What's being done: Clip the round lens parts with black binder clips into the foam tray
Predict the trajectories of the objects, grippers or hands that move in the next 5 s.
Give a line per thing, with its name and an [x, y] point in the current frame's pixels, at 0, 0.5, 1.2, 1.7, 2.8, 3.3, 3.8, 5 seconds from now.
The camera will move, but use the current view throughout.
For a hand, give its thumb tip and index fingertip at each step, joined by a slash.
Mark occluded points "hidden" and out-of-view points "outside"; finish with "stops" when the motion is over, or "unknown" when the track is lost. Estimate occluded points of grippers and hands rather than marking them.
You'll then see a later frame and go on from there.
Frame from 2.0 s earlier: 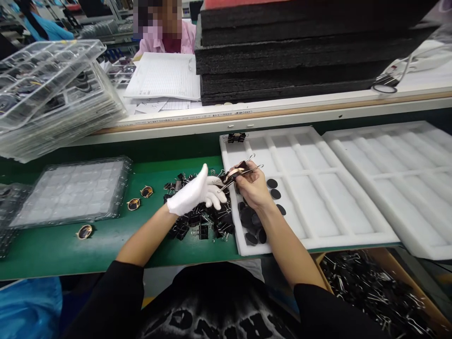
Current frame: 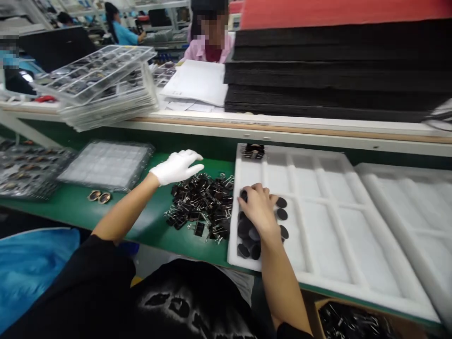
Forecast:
round gold watch case: [146, 186] [146, 186] [146, 186] [164, 215] [211, 190] [230, 186] [227, 188] [218, 208]
round black disc: hidden [245, 200] [222, 192] [227, 189] [213, 191] [231, 185] [229, 187] [219, 208]
black binder clip: hidden hidden hidden hidden hidden hidden [184, 202] [210, 197]
left hand: [201, 166]/[201, 159] [139, 197]/[143, 185] [158, 185]/[157, 186] [159, 226]/[168, 208] [212, 194]/[214, 185] [185, 193]/[181, 194] [187, 211]/[190, 198] [210, 204]/[192, 204]
right hand: [241, 196]/[241, 193] [244, 201]/[244, 196] [224, 191]/[226, 190] [227, 187]/[231, 186] [214, 198]/[213, 185] [227, 183]/[229, 179] [225, 186]/[230, 183] [215, 211]/[216, 204]

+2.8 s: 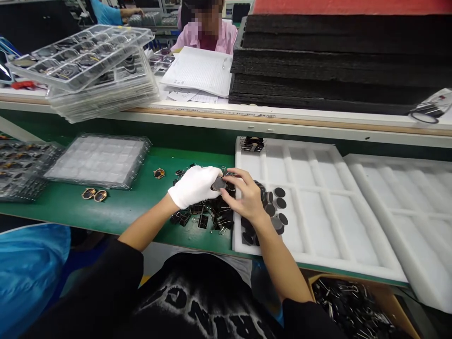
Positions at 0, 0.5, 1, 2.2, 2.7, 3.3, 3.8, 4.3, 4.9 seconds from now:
round gold watch case: [217, 183] [236, 178] [234, 180] [226, 200] [237, 177] [235, 176] [254, 174] [231, 187] [230, 188]
round black disc: [219, 184] [238, 177] [236, 179] [227, 200] [238, 175] [236, 174] [256, 172] [231, 186] [231, 189]
black binder clip: hidden hidden [188, 196] [217, 190] [230, 184] [229, 180] [251, 179] hidden hidden
left hand: [217, 187]/[218, 178] [190, 187]/[185, 189] [192, 205]/[194, 192] [217, 197]/[199, 198] [221, 189]/[213, 198] [223, 187]/[215, 195] [204, 172]/[196, 172] [216, 172]/[207, 181] [215, 180]/[198, 185]
right hand: [221, 191]/[220, 178] [234, 176]/[235, 171] [233, 178]/[235, 176] [225, 203]/[224, 196] [237, 175]/[238, 172] [234, 176]/[235, 172] [255, 167]/[250, 166] [226, 187]/[222, 184] [224, 190]/[220, 187]

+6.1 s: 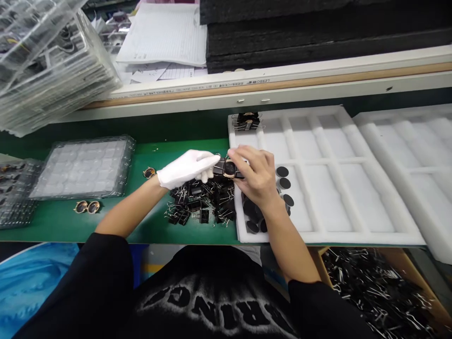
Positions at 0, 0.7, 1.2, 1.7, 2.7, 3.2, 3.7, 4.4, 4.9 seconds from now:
round gold watch case: [230, 168] [248, 130] stops
round gold watch case: [149, 173] [149, 173] [149, 173] [149, 173] [186, 171] [213, 174] [215, 169] [218, 177] [212, 190]
round black disc: hidden hidden hidden [249, 173] [221, 174] [217, 172] [213, 170] [216, 178] [210, 192]
black binder clip: [239, 171] [255, 131] stops
black binder clip: [220, 168] [242, 129] stops
left hand: [222, 158]/[215, 173] [246, 132]/[237, 130] [239, 134]/[231, 126] [135, 176]/[139, 165] [186, 179]/[185, 161] [211, 178]/[212, 172] [208, 169]/[211, 166] [191, 173]/[178, 179] [200, 185]/[179, 183]
right hand: [229, 171]/[223, 152] [248, 167]/[251, 148] [253, 166]/[254, 154] [246, 173]/[251, 167] [221, 168]/[223, 171] [212, 172]/[213, 166] [212, 171]/[216, 166] [215, 176]/[212, 173] [210, 191]/[204, 187]

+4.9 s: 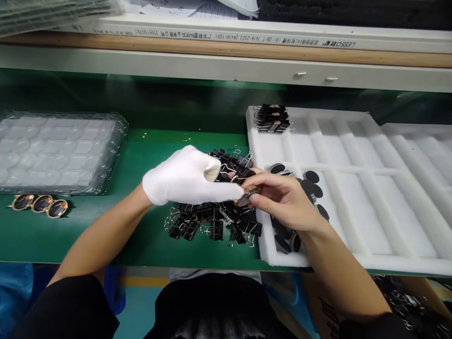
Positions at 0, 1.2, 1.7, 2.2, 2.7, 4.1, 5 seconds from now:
round gold watch case: [248, 196] [257, 178] [266, 169] [260, 170] [253, 182] [262, 164] [241, 167]
round black disc: [249, 199] [260, 178] [272, 171] [264, 171] [258, 186] [270, 167] [250, 172]
black binder clip: [227, 176] [244, 177] [275, 153] [277, 159] [278, 178] [283, 162] [257, 165]
black binder clip: hidden hidden hidden [221, 152] [233, 176] hidden [227, 163]
left hand: [228, 188]/[197, 181] [233, 176]/[205, 185] [218, 140]/[204, 163] [221, 152]/[209, 155] [239, 160]/[227, 177] unknown
right hand: [246, 197]/[241, 191] [254, 177]/[246, 167] [269, 169]/[262, 157] [260, 174]/[260, 168] [254, 190]/[263, 175] [265, 170]/[268, 159] [264, 171]/[270, 142]

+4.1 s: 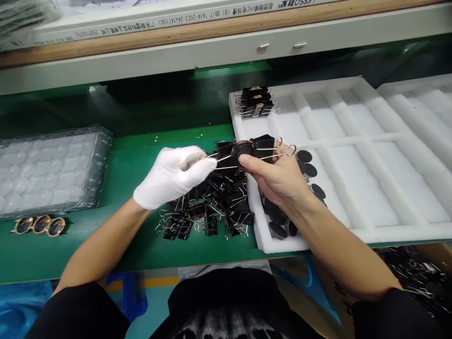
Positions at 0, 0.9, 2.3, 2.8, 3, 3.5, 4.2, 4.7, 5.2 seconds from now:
round gold watch case: [244, 153] [224, 160] [261, 120] stops
round gold watch case: [56, 226] [56, 226] [56, 226] [58, 234] [71, 239] [146, 207] [134, 208] stops
round gold watch case: [41, 224] [41, 224] [41, 224] [41, 233] [56, 231] [145, 191] [145, 186] [148, 179] [150, 177]
round gold watch case: [24, 225] [24, 225] [24, 225] [34, 234] [38, 237] [130, 186] [134, 175] [134, 171] [134, 171]
round black disc: [244, 155] [227, 164] hidden hidden hidden hidden hidden hidden hidden
round black disc: hidden hidden [264, 160] [269, 161] [271, 161] [275, 162] [261, 154] [239, 165] [237, 165]
black binder clip: [263, 148] [239, 155] [268, 119] stops
black binder clip: hidden [209, 157] [253, 122] stops
right hand: [236, 160]/[243, 147] [237, 161]/[242, 129] [266, 164]/[264, 160] unknown

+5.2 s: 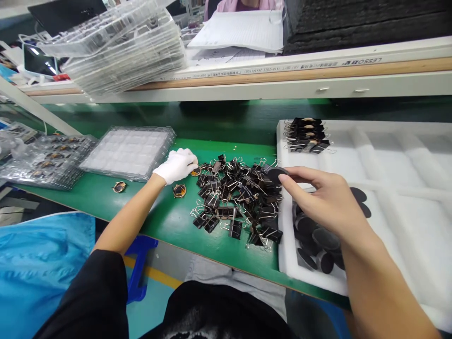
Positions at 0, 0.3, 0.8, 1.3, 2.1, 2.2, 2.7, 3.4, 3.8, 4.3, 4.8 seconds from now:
round gold watch case: [194, 170] [195, 166] [198, 150] [262, 158] [283, 162] [282, 162] [281, 162] [255, 194] [280, 181] [288, 161] [287, 158]
round black disc: [278, 176] [277, 176] [279, 172] [267, 164] [288, 162] [288, 162] [287, 162] [256, 198] [286, 179] [294, 165] [291, 160]
black binder clip: hidden hidden hidden hidden hidden hidden hidden [256, 174] [247, 177] [259, 160] [270, 167]
left hand: [196, 165]/[193, 167] [191, 161]/[189, 164] [194, 146]/[194, 139] [263, 157]/[267, 158] [246, 187]/[254, 182] [243, 193]/[247, 183] [235, 184]/[240, 192] [253, 175]/[251, 169] [269, 196]/[239, 176] [256, 174]/[230, 174] [262, 178]/[236, 180]
right hand: [282, 177]/[275, 176] [282, 176]/[274, 176] [280, 172]/[275, 167] [273, 181]/[261, 159] [288, 163]/[285, 163] [289, 162]/[286, 162] [287, 163]/[286, 163] [258, 197]/[252, 189] [282, 180]/[272, 186] [291, 165]/[287, 163] [291, 159]/[288, 158]

